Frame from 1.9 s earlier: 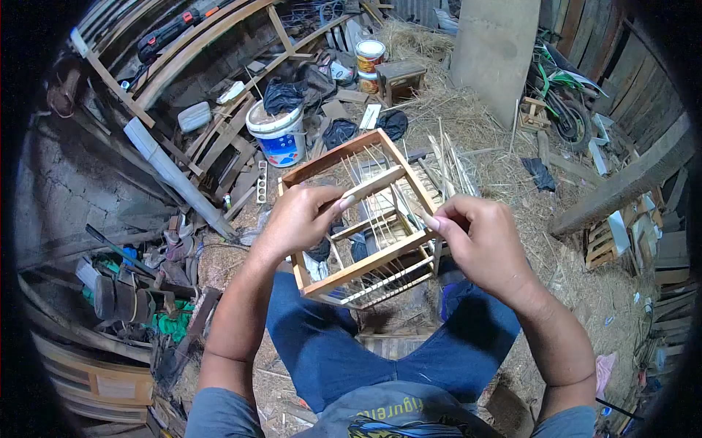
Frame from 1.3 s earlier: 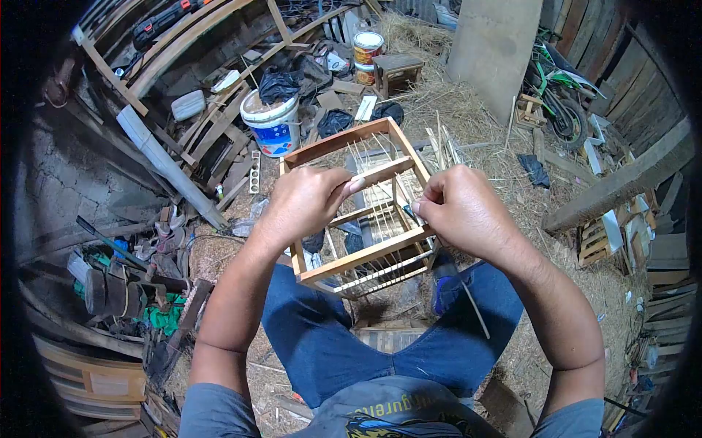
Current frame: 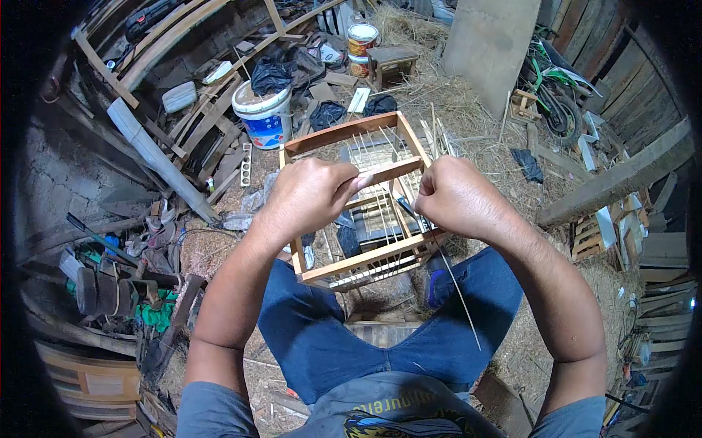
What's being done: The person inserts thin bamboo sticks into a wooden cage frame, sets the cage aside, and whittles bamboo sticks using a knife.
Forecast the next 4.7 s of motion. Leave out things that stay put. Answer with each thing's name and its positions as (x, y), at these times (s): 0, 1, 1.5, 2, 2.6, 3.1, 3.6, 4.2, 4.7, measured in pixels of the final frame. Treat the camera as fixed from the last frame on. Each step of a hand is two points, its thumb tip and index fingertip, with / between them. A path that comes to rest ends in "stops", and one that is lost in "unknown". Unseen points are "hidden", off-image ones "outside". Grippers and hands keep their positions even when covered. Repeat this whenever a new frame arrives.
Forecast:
thin bamboo stick: (442, 254) (449, 251) (429, 231) (428, 230) (428, 245) (424, 237) (418, 231) (415, 231) (411, 238)
left hand: (359, 182)/(342, 186) (365, 194)/(352, 194) (369, 196)/(354, 198) (368, 194)/(355, 195) (368, 190)/(350, 195) (370, 192)/(350, 197) (375, 200)/(358, 202) (373, 204)/(349, 210) (363, 212)/(352, 211)
right hand: (425, 203)/(430, 204) (425, 199)/(434, 201) (437, 225)/(447, 229) (432, 227)/(446, 230) (437, 236)/(446, 242) (434, 236)/(439, 240) (425, 229)/(435, 233) (421, 232)/(433, 235) (414, 240)/(426, 246)

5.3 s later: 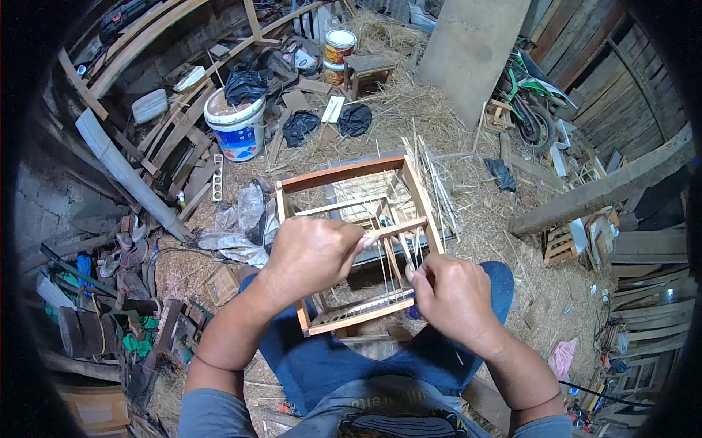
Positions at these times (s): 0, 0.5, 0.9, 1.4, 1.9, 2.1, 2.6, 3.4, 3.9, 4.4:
wooden cage frame: (365, 243) (372, 249) (374, 247) (378, 252) (367, 252) (360, 253) (321, 269) (259, 237) (293, 238) (285, 223)
thin bamboo stick: (415, 269) (419, 281) (425, 284) (426, 287) (427, 299) (427, 302) (397, 313) (423, 284) (412, 278) (388, 268)
left hand: (363, 243)/(351, 243) (375, 248)/(358, 248) (377, 247)/(359, 247) (385, 254)/(362, 255) (371, 250)/(350, 251) (364, 250)/(341, 251) (305, 271)/(300, 270) (248, 234)/(246, 232) (289, 243)/(285, 242) (334, 236)/(337, 229)
right hand: (419, 275)/(431, 281) (424, 286)/(433, 291) (429, 289)/(438, 295) (430, 292)/(443, 298) (435, 301)/(442, 305) (434, 305)/(442, 308) (407, 319)/(414, 316) (416, 291)/(429, 299) (411, 287)/(418, 294) (390, 277)/(399, 283)

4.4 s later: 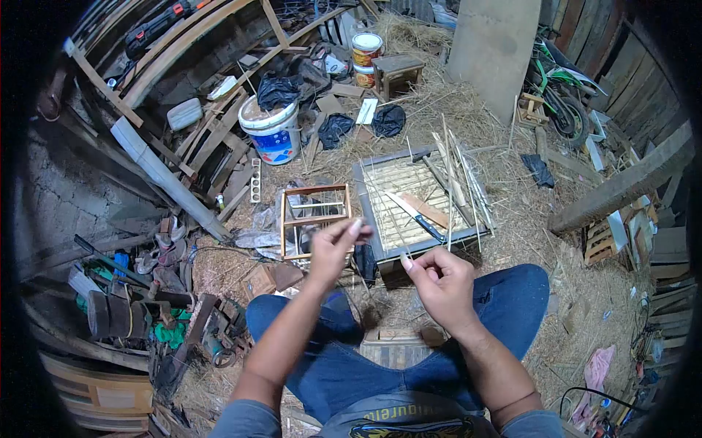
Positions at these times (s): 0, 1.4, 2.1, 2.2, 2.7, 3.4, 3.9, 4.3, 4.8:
thin bamboo stick: (407, 254) (387, 242) (397, 262) (397, 262) (393, 267) (390, 266) (388, 267) (389, 264) (399, 265)
black-handled knife: (416, 217) (411, 177) (391, 216) (392, 219) (391, 220) (389, 220) (405, 203) (415, 194) (405, 181)
left hand: (356, 224)/(362, 218) (385, 225)/(384, 207) (397, 230)/(397, 206) (397, 229)/(399, 209) (400, 233)/(405, 214) (398, 234)/(403, 211) (397, 232)/(403, 214) (398, 233)/(404, 214) (406, 233)/(410, 217)
right hand: (409, 263)/(419, 270) (422, 196)/(428, 194) (432, 232)/(410, 210) (433, 232)/(411, 212) (434, 222)/(413, 207) (431, 228)/(409, 212) (436, 215)/(423, 198) (432, 213)/(422, 193) (421, 202)/(421, 200)

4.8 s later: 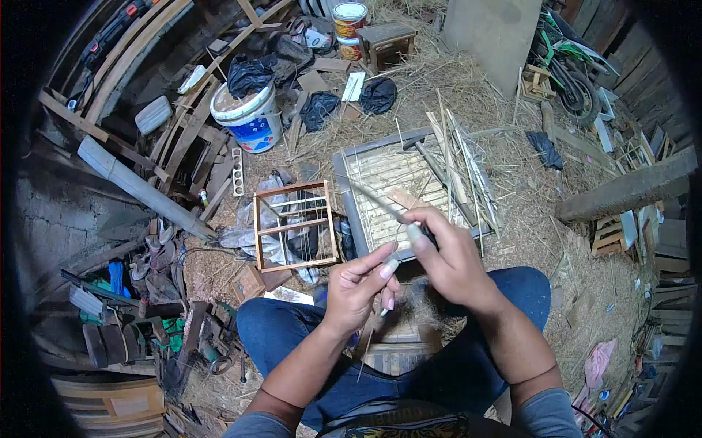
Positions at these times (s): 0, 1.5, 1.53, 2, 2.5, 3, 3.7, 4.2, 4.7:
thin bamboo stick: (378, 311) (367, 314) (368, 314) (360, 322) (357, 324) (365, 325) (362, 324) (368, 319) (370, 312)
black-handled knife: (384, 206) (386, 233) (387, 231) (366, 262) (371, 260) (359, 267) (380, 251) (399, 223) (377, 233)
right hand: (406, 236)/(406, 229) (411, 258)/(407, 209) (411, 258)/(407, 208) (402, 276)/(396, 225) (406, 272)/(396, 222) (400, 277)/(386, 230) (412, 262)/(405, 215) (395, 254)/(401, 247) (409, 245)/(406, 212)

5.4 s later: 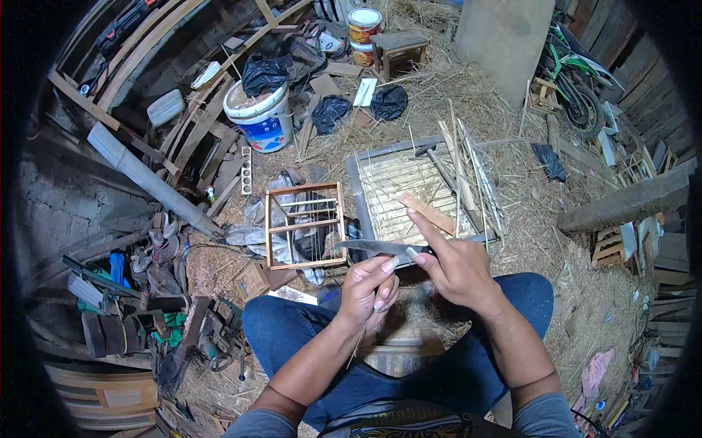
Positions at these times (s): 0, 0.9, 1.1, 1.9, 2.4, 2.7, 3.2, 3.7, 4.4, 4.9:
thin bamboo stick: (373, 311) (371, 308) (371, 310) (375, 312) (384, 312) (382, 310) (374, 312) (372, 314) (393, 294) (374, 312)
black-handled knife: (388, 249) (389, 253) (395, 242) (379, 261) (414, 213) (400, 228) (377, 261) (375, 267) (437, 185) (388, 261)
left hand: (388, 262)/(402, 247) (387, 275)/(401, 245) (385, 273)/(400, 245) (391, 274)/(402, 249) (402, 279)/(412, 254) (397, 272)/(406, 251) (387, 271)/(398, 247) (388, 275)/(400, 249) (401, 282)/(413, 260) (386, 276)/(401, 253)
right hand: (417, 257)/(415, 209) (417, 259)/(419, 209) (419, 253)/(420, 206) (409, 269)/(407, 221) (411, 244)/(420, 247) (425, 240)/(426, 208) (409, 270)/(418, 210) (407, 275)/(413, 216) (425, 217)/(424, 215) (415, 269)/(424, 218)

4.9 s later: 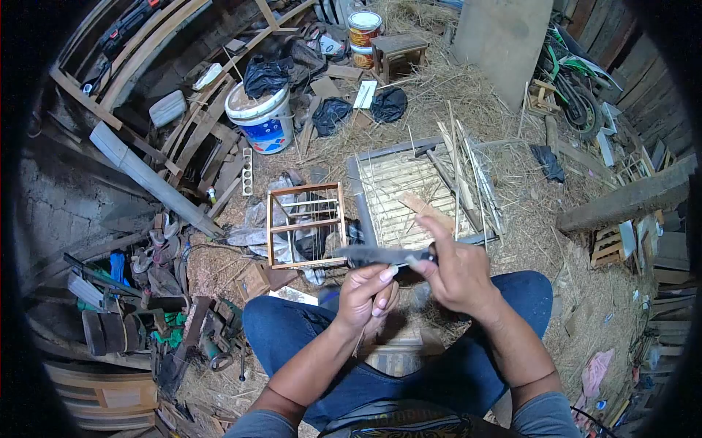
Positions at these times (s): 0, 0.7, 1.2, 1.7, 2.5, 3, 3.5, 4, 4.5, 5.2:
thin bamboo stick: (375, 307) (374, 305) (369, 302) (372, 303) (373, 304) (375, 303) (374, 304) (387, 291) (375, 300) (374, 301)
black-handled knife: (388, 256) (396, 249) (392, 248) (399, 234) (400, 237) (395, 241) (393, 239) (422, 188) (386, 255) (397, 238)
right hand: (415, 264)/(424, 214) (421, 248)/(433, 203) (418, 247)/(429, 200) (422, 244)/(433, 200) (416, 248)/(429, 202) (417, 245)/(427, 202) (415, 234)/(419, 197) (410, 225)/(413, 236) (413, 259)/(426, 255) (418, 242)/(429, 243)

